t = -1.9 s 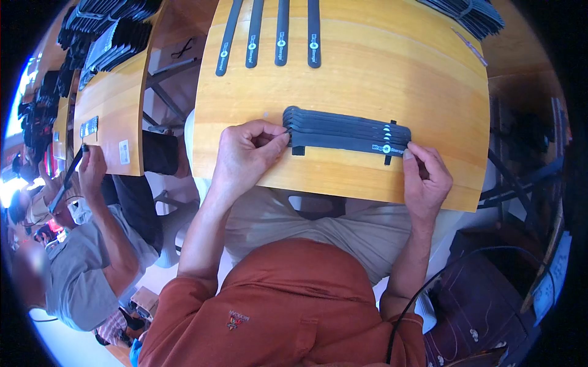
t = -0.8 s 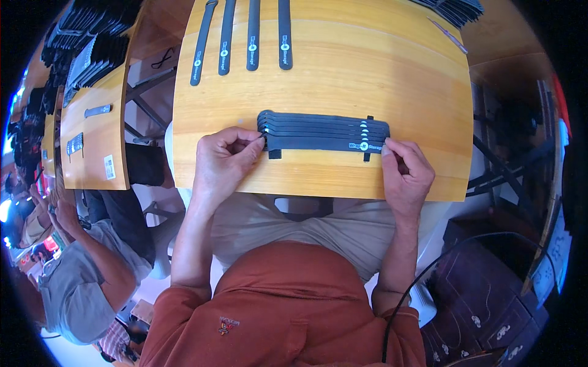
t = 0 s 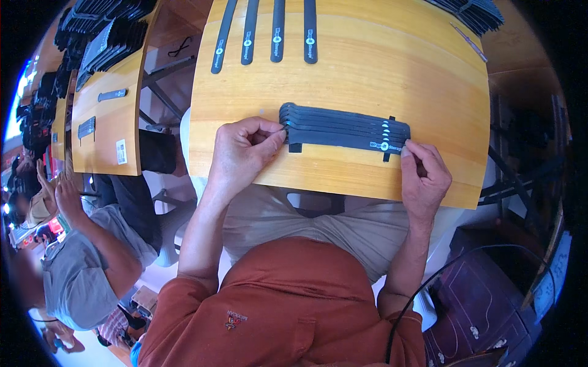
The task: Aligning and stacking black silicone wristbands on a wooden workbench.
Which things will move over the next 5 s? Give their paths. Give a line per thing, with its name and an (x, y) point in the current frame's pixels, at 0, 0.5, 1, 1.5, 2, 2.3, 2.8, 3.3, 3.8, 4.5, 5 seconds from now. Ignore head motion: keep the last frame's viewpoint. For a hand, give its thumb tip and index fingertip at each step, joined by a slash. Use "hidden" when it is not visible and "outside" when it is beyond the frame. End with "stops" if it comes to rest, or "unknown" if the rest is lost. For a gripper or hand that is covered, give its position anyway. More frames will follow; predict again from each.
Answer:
black strap with logo: (311, 22) (311, 22) (311, 22) (311, 22) (311, 22) (311, 22) (311, 22) (311, 22) (311, 22) (311, 22) (343, 17)
left hand: (281, 134)/(282, 133) (280, 134)/(281, 133) (280, 133)/(280, 132) (280, 133)/(280, 131) (281, 132)/(281, 131) (283, 131)/(283, 130) (285, 127)/(283, 125) (284, 139)/(283, 121) (291, 157)/(293, 126) (292, 159)/(290, 125) (294, 161)/(293, 124)
right hand: (407, 151)/(408, 142) (406, 150)/(406, 143) (405, 150)/(406, 144) (404, 150)/(405, 144) (405, 150)/(405, 143) (406, 150)/(406, 142) (303, 166)/(311, 133) (301, 164)/(313, 131) (375, 166)/(394, 140) (346, 100)/(355, 77) (338, 57)/(341, 53)

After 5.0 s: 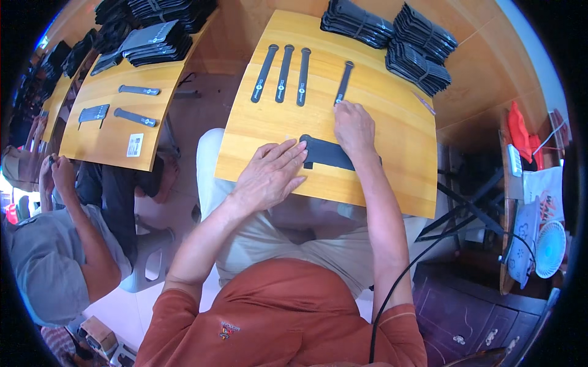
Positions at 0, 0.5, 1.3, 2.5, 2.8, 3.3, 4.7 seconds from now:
black strap with logo: (344, 84) (306, 170) (327, 186) (339, 167) stops
left hand: (302, 179)/(304, 151) (310, 168)/(318, 150) (287, 177)/(289, 172) (292, 159)/(290, 157) (291, 160)/(289, 159) stops
right hand: (335, 112)/(336, 109) (347, 220)/(351, 214) (367, 197)/(369, 190) (378, 177)/(378, 171) stops

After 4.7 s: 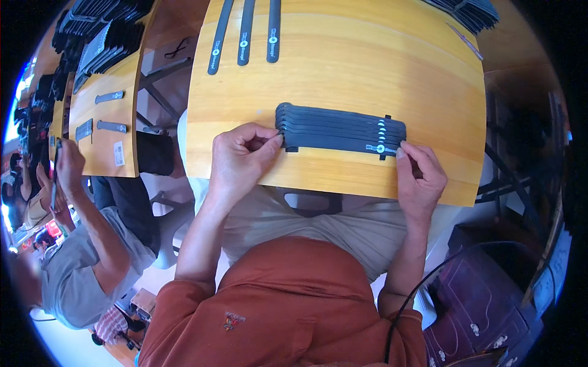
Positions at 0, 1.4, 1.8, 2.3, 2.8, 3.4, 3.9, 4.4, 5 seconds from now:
black strap with logo: (341, 143) (342, 144) (341, 143) (341, 143) (341, 143) (341, 143) (342, 146) (341, 144) (326, 150)
left hand: (276, 139)/(276, 138) (276, 138)/(274, 138) (278, 137)/(276, 137) (276, 138)/(275, 137) (278, 134)/(276, 134) (281, 134)/(276, 132) (280, 132)/(276, 131) (280, 133)/(277, 131) (302, 166)/(295, 124)
right hand: (401, 151)/(402, 143) (400, 152)/(400, 146) (400, 152)/(400, 145) (400, 151)/(400, 144) (402, 151)/(401, 142) (402, 148)/(402, 139) (320, 155)/(324, 130) (334, 170)/(349, 132) (352, 171)/(367, 137)

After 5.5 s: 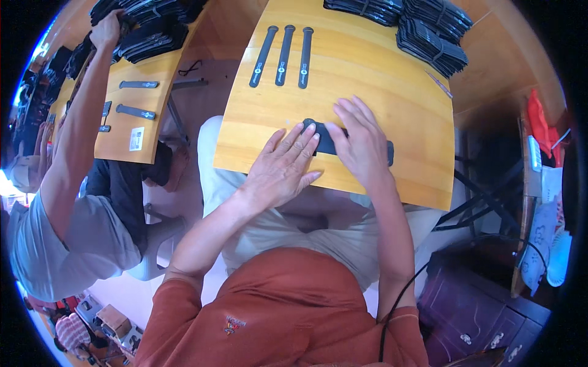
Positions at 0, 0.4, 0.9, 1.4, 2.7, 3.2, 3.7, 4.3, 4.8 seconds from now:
black strap with logo: (305, 57) (315, 56) (375, 79) (314, 163) (346, 156) stops
left hand: (317, 174)/(315, 137) (320, 175)/(316, 138) (314, 166)/(304, 126) (278, 139)/(291, 137) (298, 147)/(299, 146) (296, 150)/(295, 148) stops
right hand: (333, 127)/(338, 107) (312, 88)/(315, 76) (397, 104)/(397, 98) (362, 203)/(367, 195) (389, 168)/(390, 162) stops

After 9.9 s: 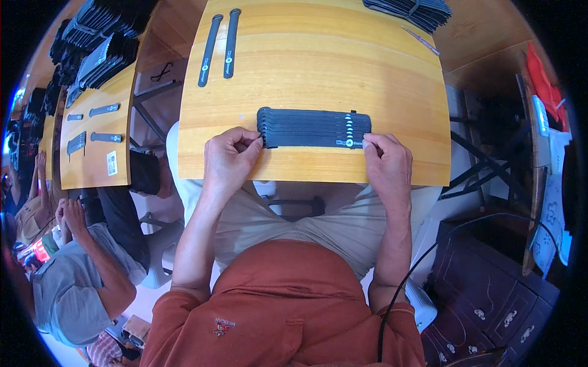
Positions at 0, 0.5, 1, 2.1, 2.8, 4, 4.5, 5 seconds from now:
black strap with logo: (231, 42) (231, 42) (231, 42) (231, 42) (231, 42) (266, 163) (306, 157) (312, 146)
left hand: (258, 142)/(256, 139) (259, 141)/(260, 132) (275, 157)/(273, 134) (266, 175)/(262, 141) (270, 174)/(264, 141) (226, 139)/(243, 135) (251, 158)/(254, 154) (258, 147)/(259, 141)
right hand: (369, 142)/(368, 138) (368, 142)/(368, 137) (368, 143)/(369, 135) (349, 167)/(363, 139) (235, 91)/(233, 72) (329, 199)/(331, 193) (364, 162)/(365, 152) (370, 153)/(370, 141)

